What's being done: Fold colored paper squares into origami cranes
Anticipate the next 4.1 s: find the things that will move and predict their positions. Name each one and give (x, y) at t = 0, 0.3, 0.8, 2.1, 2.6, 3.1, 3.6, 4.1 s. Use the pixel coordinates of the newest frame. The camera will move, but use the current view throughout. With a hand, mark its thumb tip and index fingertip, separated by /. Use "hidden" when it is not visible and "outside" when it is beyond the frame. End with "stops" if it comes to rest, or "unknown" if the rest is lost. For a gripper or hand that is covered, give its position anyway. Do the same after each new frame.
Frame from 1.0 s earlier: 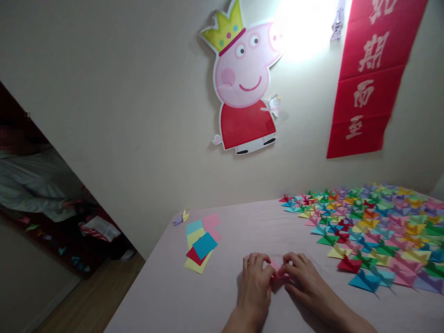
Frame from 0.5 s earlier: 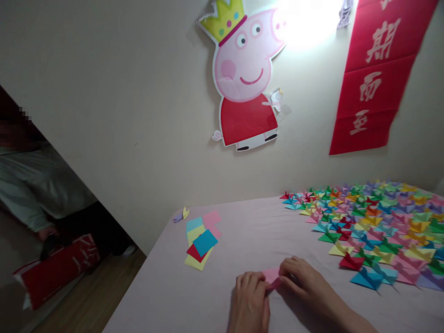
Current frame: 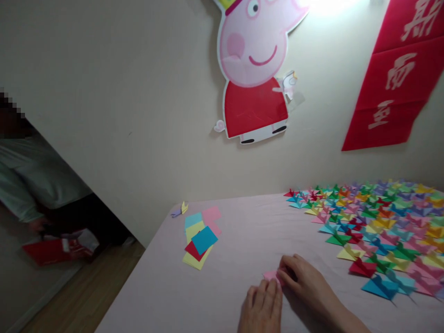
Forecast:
pink origami paper: (273, 279) (274, 279) (274, 279) (278, 275) (272, 282) (265, 286) (262, 282) (262, 281)
left hand: (300, 332)/(279, 285) outside/(280, 287) outside/(279, 286) (267, 283)/(270, 263) (261, 289)/(268, 292) (258, 303)/(263, 301) (272, 313)/(271, 290) (264, 305)/(270, 289)
right hand: (282, 271)/(284, 278) (282, 270)/(283, 276) (282, 269)/(280, 276) (302, 293)/(279, 264) (286, 301)/(275, 300) (272, 283)/(277, 294) (271, 274)/(270, 279) (272, 273)/(271, 280)

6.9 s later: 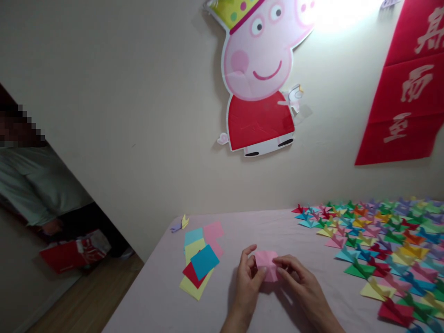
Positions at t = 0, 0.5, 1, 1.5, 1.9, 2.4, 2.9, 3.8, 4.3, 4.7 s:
pink origami paper: (266, 265) (264, 277) (271, 277) (272, 274) (272, 275) (273, 266) (273, 268) (272, 270) (273, 278) (273, 273)
left hand: (268, 266)/(257, 247) (265, 265)/(261, 253) (272, 272)/(270, 267) (268, 267)/(268, 273) (269, 267)/(269, 274) (272, 267)/(273, 277) (267, 266)/(271, 272) (270, 269)/(273, 273) (269, 270)/(270, 277) (273, 273)/(273, 273)
right hand: (278, 268)/(273, 264) (275, 276)/(272, 280) (277, 271)/(274, 276) (274, 271)/(273, 272) (275, 271)/(274, 274) (282, 269)/(284, 273) (279, 274)/(275, 266) (276, 270)/(275, 273) (273, 271)/(276, 279) (274, 270)/(276, 278)

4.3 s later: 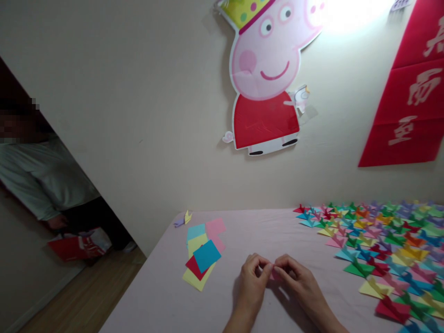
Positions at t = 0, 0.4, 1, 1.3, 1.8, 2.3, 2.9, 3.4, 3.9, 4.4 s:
pink origami paper: (273, 273) (274, 268) (274, 270) (272, 272) (268, 285) (271, 292) (269, 293) stops
left hand: (270, 266)/(271, 272) (273, 269)/(273, 269) (275, 270)/(275, 275) (272, 278)/(270, 268) (273, 307)/(276, 293) (276, 320)/(273, 291) (273, 327)/(270, 292) (273, 331)/(271, 301) (276, 327)/(272, 298) (277, 322)/(272, 296)
right hand: (274, 266)/(276, 274) (275, 265)/(276, 272) (274, 264)/(276, 270) (276, 265)/(276, 275) (270, 277)/(269, 278) (277, 281)/(274, 276) (275, 296)/(272, 301) (271, 288)/(275, 298) (272, 288)/(273, 295) (272, 288)/(273, 295)

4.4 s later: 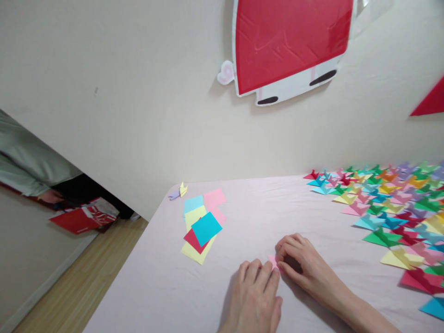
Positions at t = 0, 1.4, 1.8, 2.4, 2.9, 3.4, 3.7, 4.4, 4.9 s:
pink origami paper: (273, 263) (275, 264) (274, 263) (274, 262) (276, 268) (278, 273) (278, 271) stops
left hand: (285, 294)/(280, 269) (285, 294)/(279, 270) (285, 296)/(280, 270) (285, 295)/(279, 268) (298, 304)/(282, 269) (279, 287)/(282, 279) (279, 280)/(279, 281) (269, 270)/(272, 272) (271, 267)/(273, 270)
right hand: (279, 260)/(280, 267) (285, 262)/(281, 264) (281, 260)/(281, 267) (285, 262)/(278, 260) (299, 259)/(292, 260) (287, 270)/(282, 276) (288, 270)/(285, 278) (283, 269)/(283, 275) (283, 268)/(284, 275)

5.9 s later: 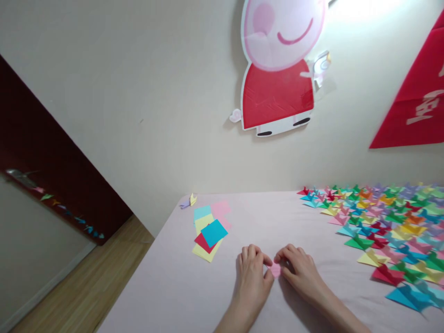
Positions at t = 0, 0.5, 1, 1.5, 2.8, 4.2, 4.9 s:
pink origami paper: (275, 270) (275, 267) (273, 262) (282, 280) (279, 278) (282, 277) (278, 279)
left hand: (264, 271)/(270, 266) (264, 271)/(273, 260) (269, 271)/(266, 248) (276, 298)/(286, 287) (279, 300)/(286, 286) (278, 295)/(287, 285) (270, 278)/(274, 281)
right hand: (283, 268)/(275, 264) (291, 268)/(279, 259) (282, 265)/(280, 270) (286, 280)/(287, 288) (283, 271)/(284, 278) (291, 273)/(288, 279) (287, 279)/(281, 284)

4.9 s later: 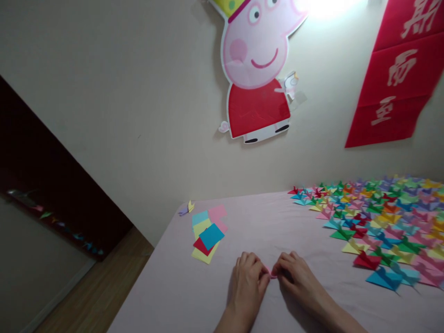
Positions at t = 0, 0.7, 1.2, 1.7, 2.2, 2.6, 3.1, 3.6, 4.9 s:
pink origami paper: (272, 275) (271, 274) (271, 275) (271, 273) (269, 273) (268, 273) (262, 262) (262, 262) (266, 266)
left hand: (265, 274)/(268, 277) (266, 272)/(267, 273) (264, 272)/(268, 271) (260, 274)/(267, 272) (261, 274)/(266, 271) (258, 274)/(266, 270) (259, 259)/(259, 263) (261, 264)/(260, 265) (259, 265)/(260, 268)
right hand: (280, 273)/(275, 279) (272, 270)/(277, 279) (276, 272)/(275, 277) (282, 274)/(274, 275) (276, 272)/(272, 272) (279, 278)/(272, 274) (263, 259)/(268, 268) (262, 264)/(265, 274) (269, 261)/(272, 269)

